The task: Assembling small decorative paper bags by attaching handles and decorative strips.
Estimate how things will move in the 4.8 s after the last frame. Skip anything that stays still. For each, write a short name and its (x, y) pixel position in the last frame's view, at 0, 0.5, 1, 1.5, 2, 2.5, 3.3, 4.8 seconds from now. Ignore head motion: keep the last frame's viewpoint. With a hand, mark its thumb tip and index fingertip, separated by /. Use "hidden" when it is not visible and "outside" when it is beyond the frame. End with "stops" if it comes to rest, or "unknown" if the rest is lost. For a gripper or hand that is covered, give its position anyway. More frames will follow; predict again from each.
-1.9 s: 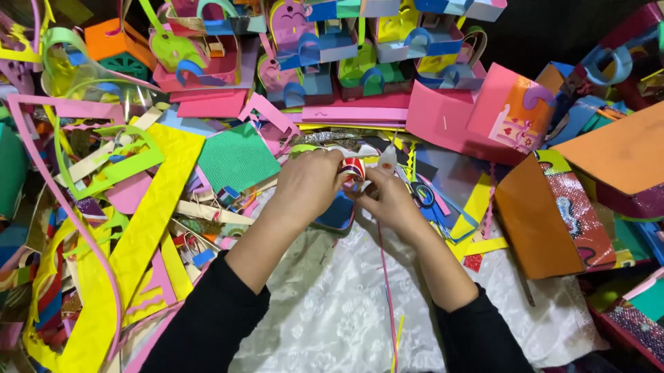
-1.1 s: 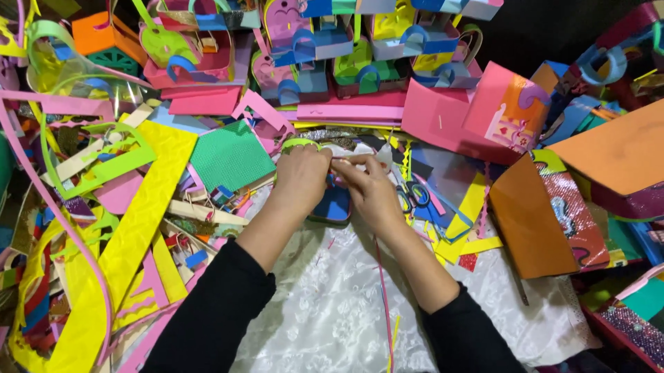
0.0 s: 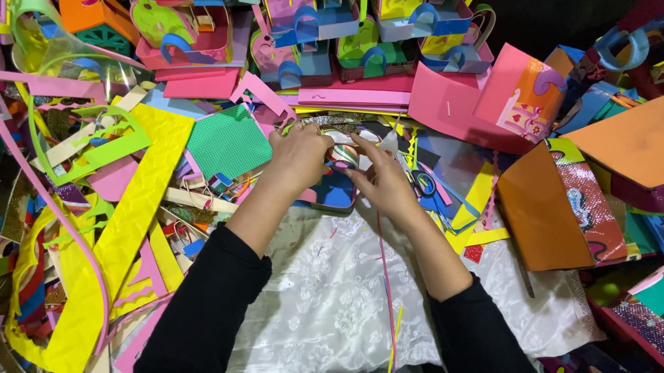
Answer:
blue foam basket with green-trimmed cylinder: (326, 189) (326, 189) (325, 187) (316, 178) (329, 192) (323, 196) (324, 197) (321, 185)
left hand: (324, 170)/(329, 150) (324, 162)/(328, 151) (328, 162)/(328, 151) (311, 178)/(293, 121) (326, 171)/(334, 125) (335, 167)/(349, 135) (336, 165)/(347, 137) (316, 226)/(296, 182)
right hand: (350, 174)/(352, 134) (354, 171)/(354, 138) (347, 171)/(342, 144) (356, 184)/(357, 164) (363, 172)/(362, 159) (344, 193)/(343, 179) (343, 184)/(344, 175) (365, 222)/(365, 209)

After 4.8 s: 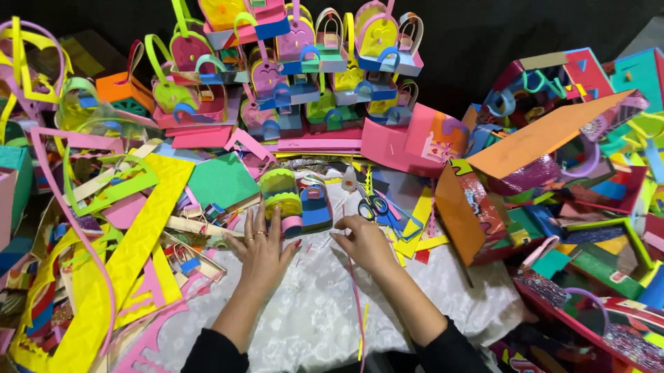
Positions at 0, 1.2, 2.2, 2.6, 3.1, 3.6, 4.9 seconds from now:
blue foam basket with green-trimmed cylinder: (298, 206) (306, 203) (311, 201) (302, 201) (297, 201) (303, 203) (302, 203)
red and white arched handle strip: (311, 183) (314, 178) (318, 175) (324, 172) (317, 176) (322, 174) (323, 177)
small white glue bottle: (349, 179) (349, 179) (349, 179) (352, 177) (356, 174) (342, 160) (338, 158)
left hand: (296, 245)/(278, 207) (304, 190)/(307, 175) (311, 184)/(313, 171) (317, 172)/(324, 171) (307, 188)/(322, 164) (313, 185)/(319, 162) (315, 184)/(317, 164)
right hand: (335, 238)/(335, 228) (325, 207)/(323, 200) (332, 191)/(333, 179) (345, 188)/(349, 173) (355, 180)/(352, 165) (337, 155)/(332, 152) (335, 150)/(329, 148)

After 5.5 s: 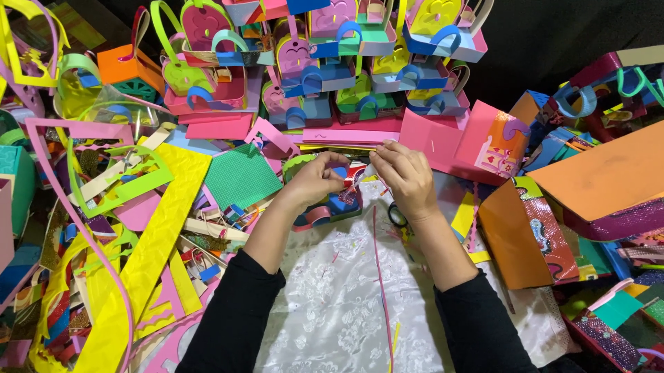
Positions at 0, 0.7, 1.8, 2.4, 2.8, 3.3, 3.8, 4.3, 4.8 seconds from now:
blue foam basket with green-trimmed cylinder: (327, 205) (327, 204) (327, 205) (331, 203) (335, 202) (319, 189) stops
left hand: (343, 187)/(347, 162) (343, 186)/(346, 161) (342, 185)/(346, 163) (334, 188)/(342, 168) (335, 190)/(339, 172) (331, 227)/(325, 206) (321, 224)/(325, 207) stops
right hand: (374, 161)/(369, 155) (379, 165)/(375, 158) (392, 158)/(384, 156) (368, 189)/(381, 171) (347, 187)/(353, 182) (337, 183)/(343, 184) (332, 186)/(336, 189) stops

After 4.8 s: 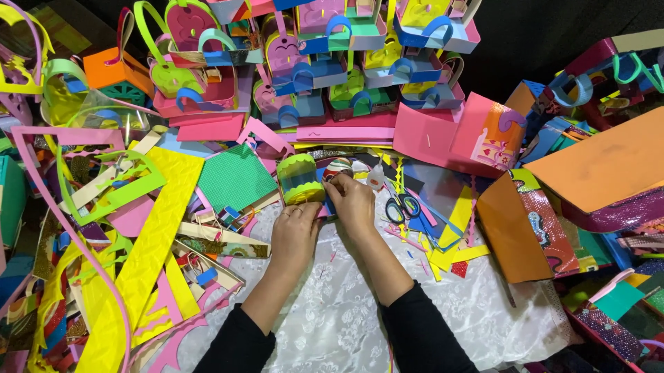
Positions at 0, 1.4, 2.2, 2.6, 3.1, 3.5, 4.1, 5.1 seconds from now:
blue foam basket with green-trimmed cylinder: (314, 186) (319, 190) (331, 200) (332, 200) (331, 201) (331, 202) (319, 207) (315, 208)
left hand: (318, 221)/(321, 206) (328, 217)/(320, 203) (324, 181)/(325, 168) (322, 181)/(321, 170) (327, 182)/(324, 172) (323, 182)/(320, 171) (325, 183)/(320, 170) (334, 174)/(336, 161)
right hand: (328, 185)/(329, 185) (361, 196)/(358, 188) (354, 206)/(357, 200) (354, 206)/(356, 200) (355, 206)/(357, 200) (354, 205)/(357, 199) (335, 207)/(329, 198) (334, 206)/(332, 204)

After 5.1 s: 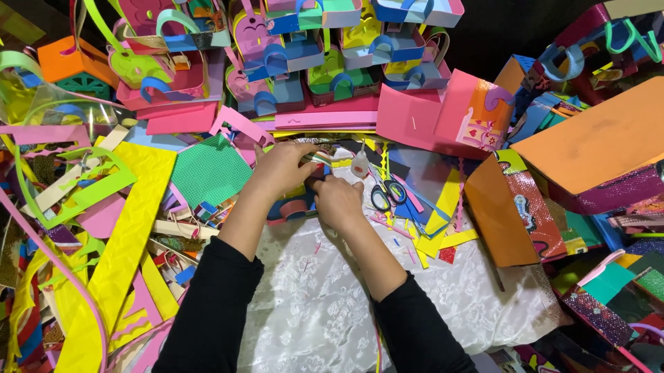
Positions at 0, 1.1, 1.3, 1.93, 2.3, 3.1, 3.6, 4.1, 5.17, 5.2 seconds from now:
left hand: (315, 165)/(317, 151) (316, 167)/(318, 151) (316, 175)/(319, 159) (317, 176)/(320, 160) (319, 174)/(318, 154) (312, 176)/(318, 158) (308, 179)/(318, 160) stops
right hand: (318, 197)/(316, 195) (322, 195)/(320, 199) (320, 205)/(317, 206) (324, 199)/(321, 206) (327, 203)/(323, 197) (320, 197)/(324, 188) (323, 186)/(325, 180) (315, 189)/(318, 187) (328, 188)/(328, 182) (328, 187)/(328, 181)

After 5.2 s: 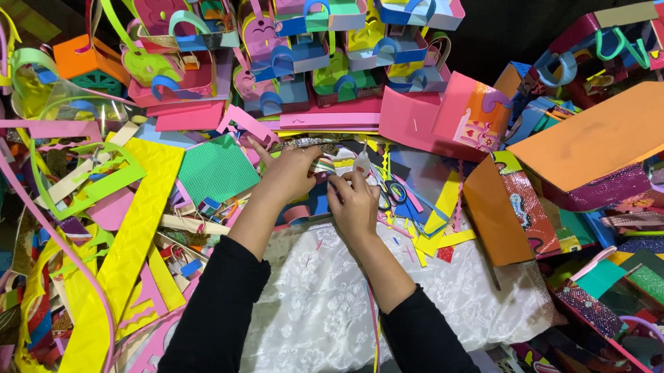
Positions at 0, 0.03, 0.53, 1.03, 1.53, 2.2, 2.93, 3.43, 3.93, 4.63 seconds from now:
right hand: (330, 185)/(330, 179) (331, 184)/(330, 179) (329, 185)/(327, 177) (330, 186)/(331, 180) (327, 183)/(324, 177) (326, 181)/(327, 180) (335, 182)/(332, 179) (325, 197)/(325, 192) stops

